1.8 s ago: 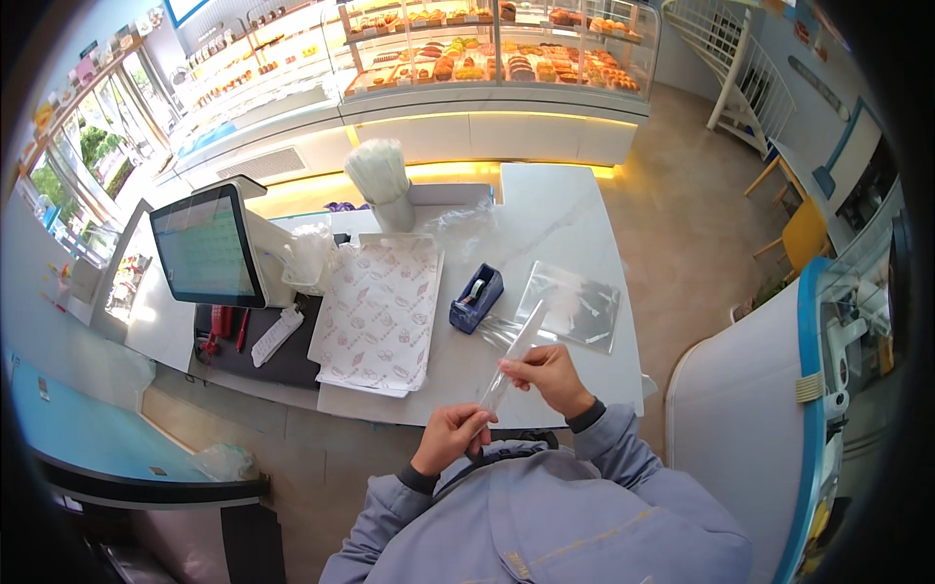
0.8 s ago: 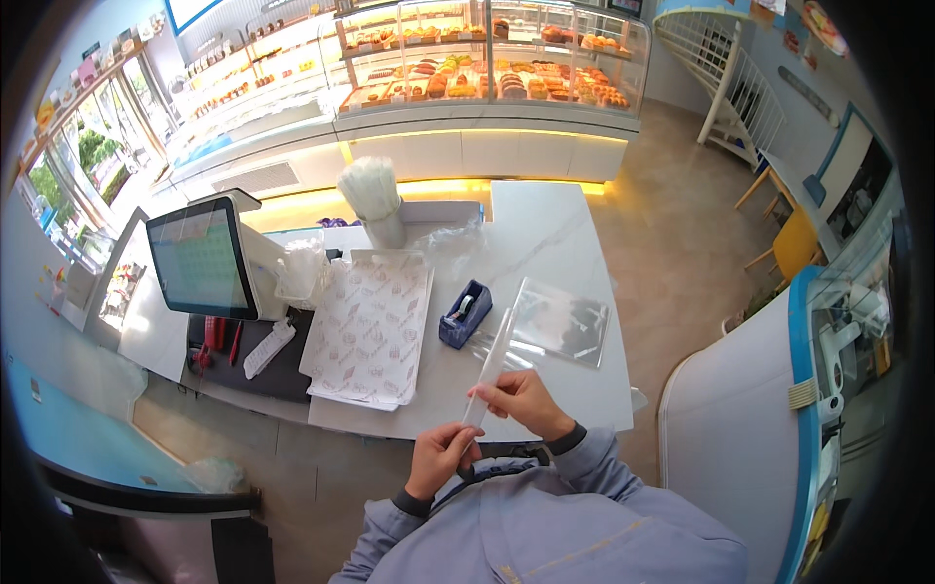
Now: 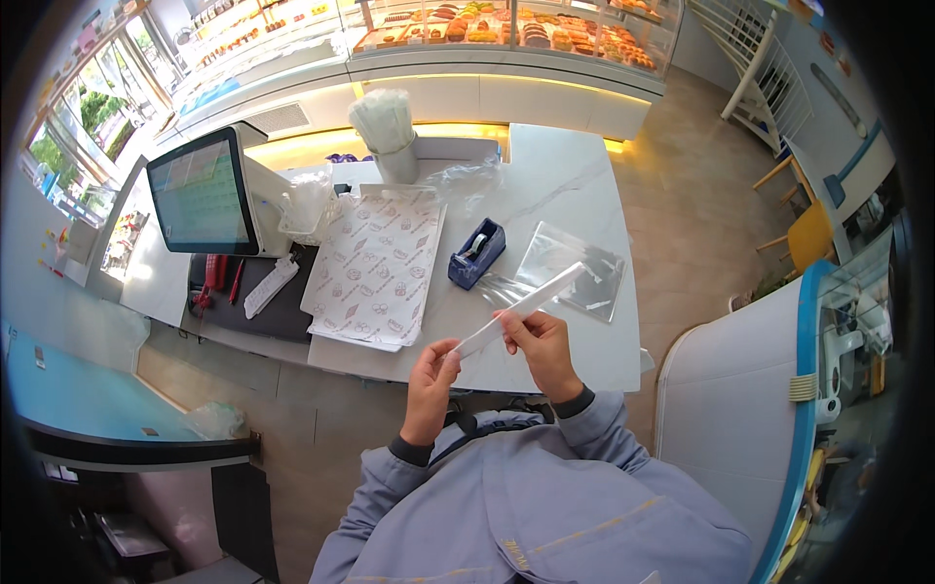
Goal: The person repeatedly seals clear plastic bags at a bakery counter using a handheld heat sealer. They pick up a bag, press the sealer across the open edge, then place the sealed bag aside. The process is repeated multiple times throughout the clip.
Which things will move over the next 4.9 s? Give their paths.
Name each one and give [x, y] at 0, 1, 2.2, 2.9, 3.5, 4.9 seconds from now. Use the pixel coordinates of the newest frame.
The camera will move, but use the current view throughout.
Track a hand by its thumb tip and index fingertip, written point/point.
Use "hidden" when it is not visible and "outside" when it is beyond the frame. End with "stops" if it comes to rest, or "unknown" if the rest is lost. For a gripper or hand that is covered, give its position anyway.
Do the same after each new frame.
dark blue tape dispenser: [476, 253] [476, 253] [468, 235] [483, 254] stops
folded clear plastic strip: [519, 311] [502, 288] [487, 293] [512, 299] [512, 299] hidden
left hand: [454, 352]/[460, 348] [477, 301]/[463, 262] [464, 268]/[442, 241] [472, 289]/[457, 250] [445, 330]/[440, 305] [506, 292]/[502, 283]
right hand: [506, 318]/[494, 317] [518, 296]/[514, 289] [490, 287]/[498, 285] [548, 302]/[552, 287] [570, 273]/[573, 274] [552, 307]/[555, 305]

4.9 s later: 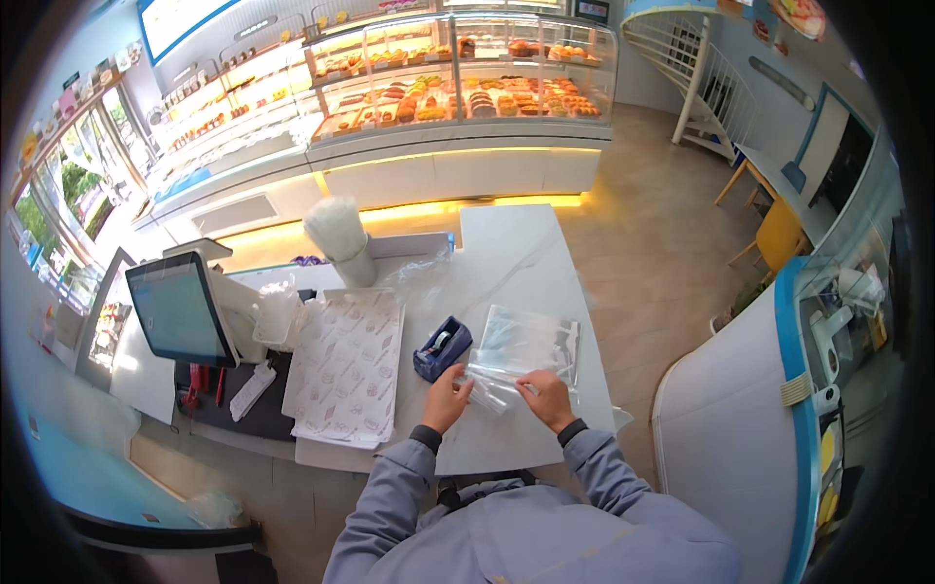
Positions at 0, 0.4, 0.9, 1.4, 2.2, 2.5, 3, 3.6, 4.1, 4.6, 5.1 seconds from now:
clear plastic sheet: [517, 361] [523, 361] [531, 358] [635, 374] [436, 399] [441, 444] [433, 440] [436, 433] stops
clear plastic sheet: [513, 364] [515, 364] [519, 362] [529, 371] [539, 368] stops
left hand: [471, 380]/[467, 371] [474, 371]/[475, 377] [480, 374]/[476, 379] [476, 368]/[467, 369] [323, 429]/[377, 399] [371, 450]/[394, 440] [392, 457]/[389, 441] [393, 455]/[384, 427] [398, 459]/[378, 439] [423, 480]/[417, 477] [412, 474]/[397, 466]
right hand: [518, 387]/[521, 385] [548, 388]/[566, 378] [571, 380]/[571, 383] [686, 372]/[684, 373] [476, 419]/[475, 413] [483, 421]/[482, 415] [487, 429]/[489, 413] [487, 433]/[490, 419] stops

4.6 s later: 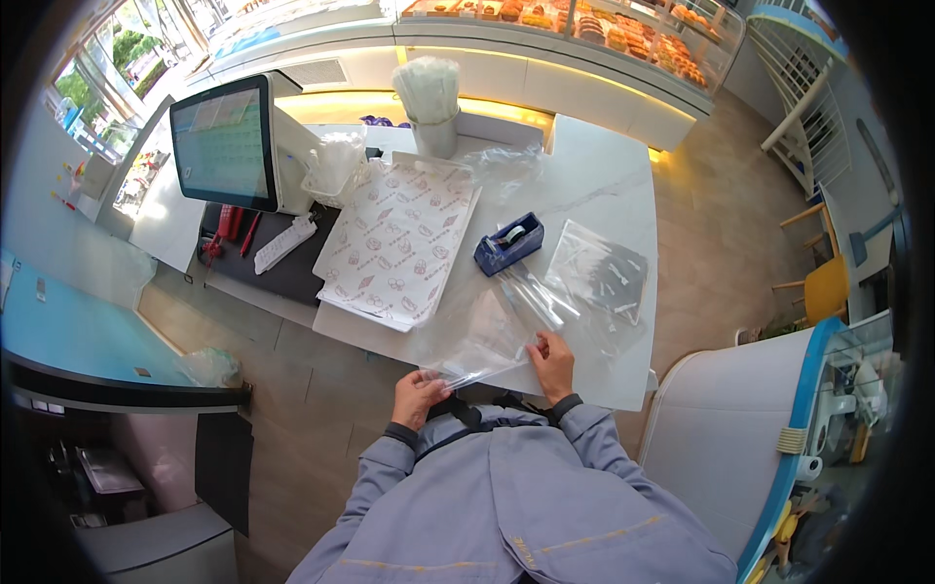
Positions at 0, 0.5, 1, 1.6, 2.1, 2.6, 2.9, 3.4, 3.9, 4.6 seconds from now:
left hand: [441, 379]/[435, 374] [432, 369]/[420, 357] [501, 375]/[510, 356] [442, 384]/[449, 366] [419, 381]/[424, 366] [422, 381]/[425, 368] [422, 381]/[425, 367] [425, 379]/[426, 367] [466, 365]/[464, 361] [462, 347]/[446, 349]
right hand: [528, 347]/[538, 335] [526, 346]/[534, 335] [526, 345]/[530, 341] [523, 347]/[528, 345] [524, 346]/[528, 344] [520, 357]/[529, 343] [528, 357]/[534, 346] [491, 371]/[487, 361] [494, 365]/[489, 357] [504, 348]/[510, 343]

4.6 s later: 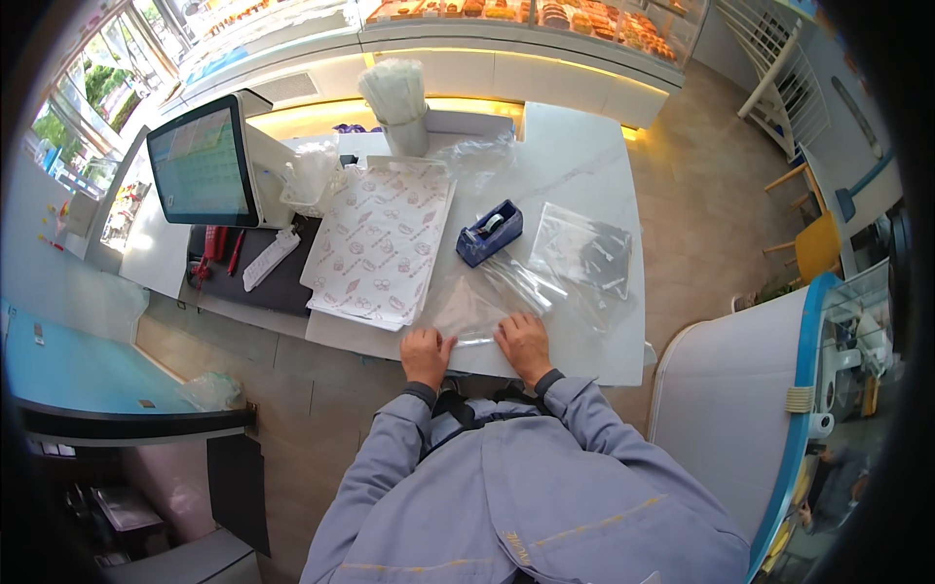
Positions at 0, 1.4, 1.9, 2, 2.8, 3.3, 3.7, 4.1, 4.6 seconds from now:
left hand: [454, 340]/[439, 345] [439, 352]/[437, 345] [431, 355]/[432, 345] [430, 354]/[432, 344] [424, 344]/[424, 338] [466, 350]/[468, 341] [442, 350]/[442, 341] [438, 349]/[435, 343] [433, 357]/[429, 350]
right hand: [496, 337]/[502, 331] [509, 343]/[508, 332] [510, 346]/[508, 335] [510, 347]/[509, 335] [517, 339]/[519, 334] [485, 348]/[479, 340] [509, 340]/[508, 336] [517, 342]/[517, 334] [523, 344]/[517, 336]

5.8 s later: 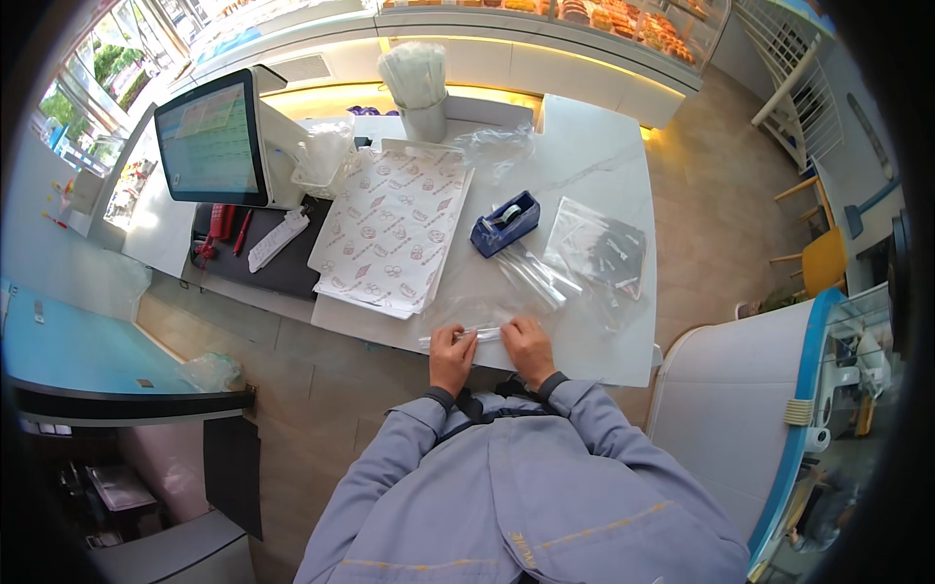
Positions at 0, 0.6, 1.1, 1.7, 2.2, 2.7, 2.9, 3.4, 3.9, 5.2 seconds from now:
left hand: [475, 341]/[475, 333] [442, 347]/[441, 341] [436, 350]/[436, 340] [430, 347]/[430, 340] [458, 340]/[457, 335] [471, 339]/[470, 335] [469, 339]/[469, 334] [445, 344]/[443, 341] [439, 349]/[437, 339] [458, 346]/[457, 341]
right hand: [506, 338]/[506, 332] [528, 332]/[527, 327] [528, 337]/[529, 323] [534, 337]/[533, 329] [525, 328]/[531, 325] [505, 338]/[503, 328] [481, 343]/[476, 332] [518, 341]/[511, 329] [519, 341]/[516, 329] [501, 342]/[495, 331]

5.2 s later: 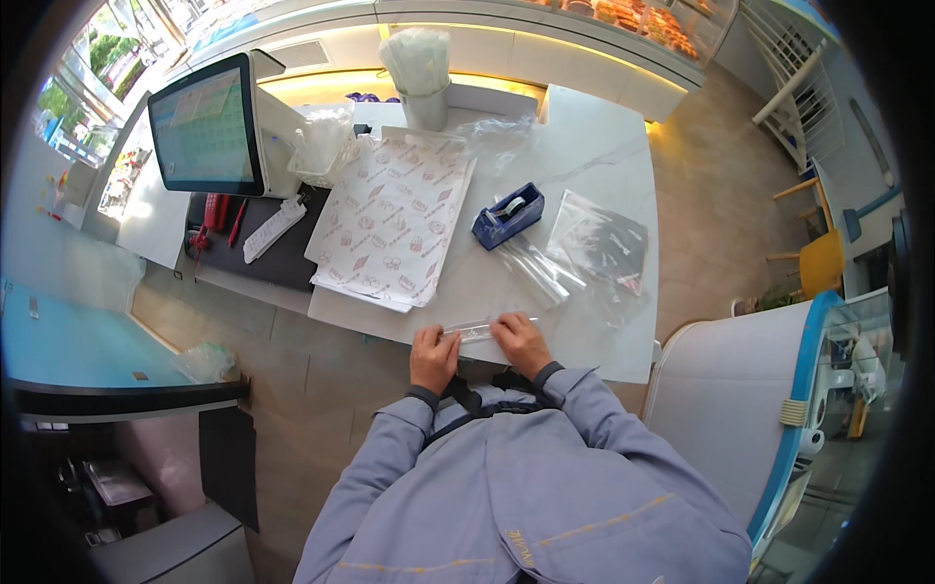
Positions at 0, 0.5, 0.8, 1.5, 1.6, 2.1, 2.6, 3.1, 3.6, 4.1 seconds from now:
dark blue tape dispenser: [508, 216] [508, 216] [508, 216] [508, 216] [508, 216] [508, 216] [508, 216] [505, 220] [481, 181] [502, 223]
clear plastic sheet: [475, 330] [478, 333] [476, 334] [474, 344] [477, 334] [513, 324] [527, 246] [506, 263] [496, 246] [504, 262]
left hand: [457, 339]/[457, 334] [445, 352]/[444, 338] [440, 344]/[438, 337] [454, 336]/[448, 335] [459, 332]/[455, 331] [498, 326]/[506, 312] [495, 245]/[490, 193] [498, 246]/[479, 221] [476, 215]/[453, 190] [491, 249]/[474, 221]
right hand: [501, 335]/[495, 324] [516, 335]/[515, 322] [513, 333]/[516, 328] [502, 346]/[502, 341] [498, 346]/[497, 340] [523, 328]/[519, 326] [543, 242]/[538, 242] [514, 246]/[515, 247] stops

